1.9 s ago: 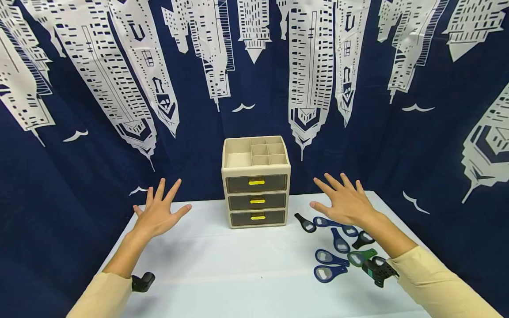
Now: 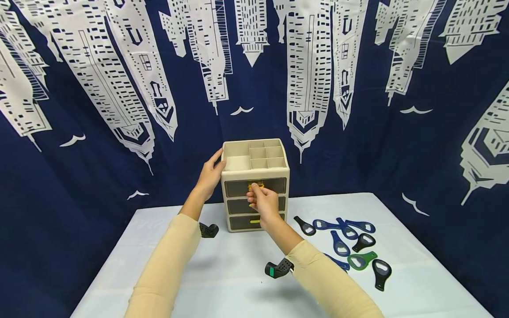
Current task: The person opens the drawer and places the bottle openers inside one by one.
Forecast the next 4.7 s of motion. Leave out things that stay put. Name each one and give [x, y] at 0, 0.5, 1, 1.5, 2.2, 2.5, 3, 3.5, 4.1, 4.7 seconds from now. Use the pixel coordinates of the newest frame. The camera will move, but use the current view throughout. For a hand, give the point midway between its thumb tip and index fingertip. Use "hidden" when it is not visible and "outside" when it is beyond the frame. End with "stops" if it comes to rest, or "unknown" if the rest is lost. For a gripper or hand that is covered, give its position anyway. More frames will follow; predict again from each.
translucent gray top drawer with yellow handle: [256, 186] [256, 189] [257, 192] [257, 198] [257, 205] stops
right hand: [256, 188] [256, 192] [256, 197] [257, 204] [255, 213] [255, 218] [254, 225] [275, 242] [308, 252] [323, 279]

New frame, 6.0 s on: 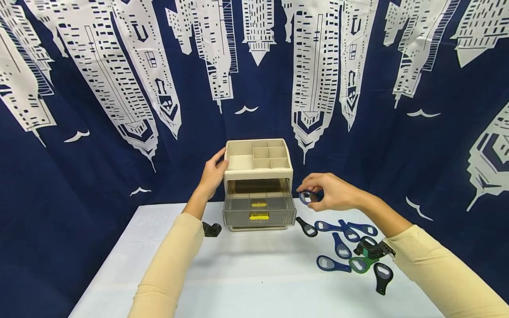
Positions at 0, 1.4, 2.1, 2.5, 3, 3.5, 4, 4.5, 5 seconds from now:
blue bottle opener: [311, 197] [243, 196] stops
blue bottle opener: [332, 265] [332, 265] [332, 265] [332, 265] [332, 265] [332, 265] [332, 265] [327, 262] [327, 248]
right hand: [308, 201] [248, 182] [273, 185] [289, 194] [301, 198] [311, 217] [317, 248] [325, 267] [326, 251]

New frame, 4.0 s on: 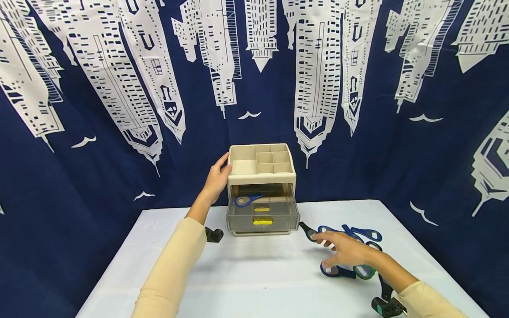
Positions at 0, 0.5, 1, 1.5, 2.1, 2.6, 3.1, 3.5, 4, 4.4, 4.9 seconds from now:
blue bottle opener: [336, 271] [331, 268] [331, 254] [328, 234] [326, 225] [313, 204] [268, 192] [249, 197] [247, 216] stops
right hand: [321, 253] [329, 273] [330, 257] [328, 236] [326, 226] [312, 206] [269, 197] [248, 201] [246, 197] [257, 196] [277, 194]

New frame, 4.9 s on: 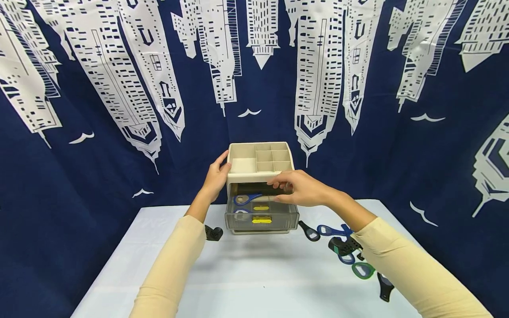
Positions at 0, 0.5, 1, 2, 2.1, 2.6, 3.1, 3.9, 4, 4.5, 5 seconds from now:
black bottle opener: [309, 232] [309, 232] [309, 232] [309, 230] [309, 231] [309, 231] [314, 226] [318, 204] [319, 201] [319, 188] [291, 187]
right hand: [277, 193] [305, 200] [318, 213] [313, 233] [314, 234] [314, 235] [320, 229] [325, 206] [326, 203] [326, 193] [299, 190]

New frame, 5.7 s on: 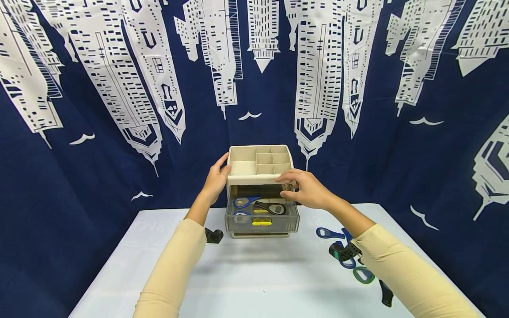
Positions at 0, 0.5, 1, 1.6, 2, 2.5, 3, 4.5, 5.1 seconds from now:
translucent gray top drawer with yellow handle: [262, 215] [262, 215] [262, 215] [262, 215] [262, 215] [262, 215] [262, 214] [261, 203] [262, 199]
right hand: [284, 189] [285, 192] [298, 197] [288, 218] [279, 229] [268, 239] [266, 229] [267, 206] [268, 202]

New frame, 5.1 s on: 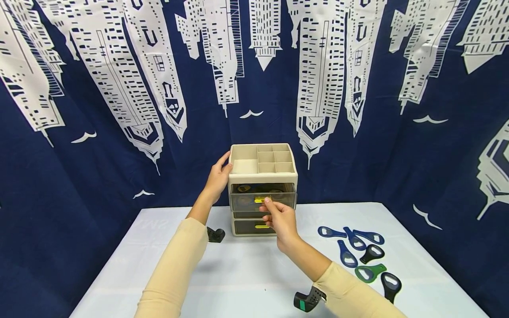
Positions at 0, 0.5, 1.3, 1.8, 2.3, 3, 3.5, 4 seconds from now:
right hand: [269, 201] [268, 198] [267, 193] [267, 191] [267, 191] [267, 201] [266, 210] [265, 210]

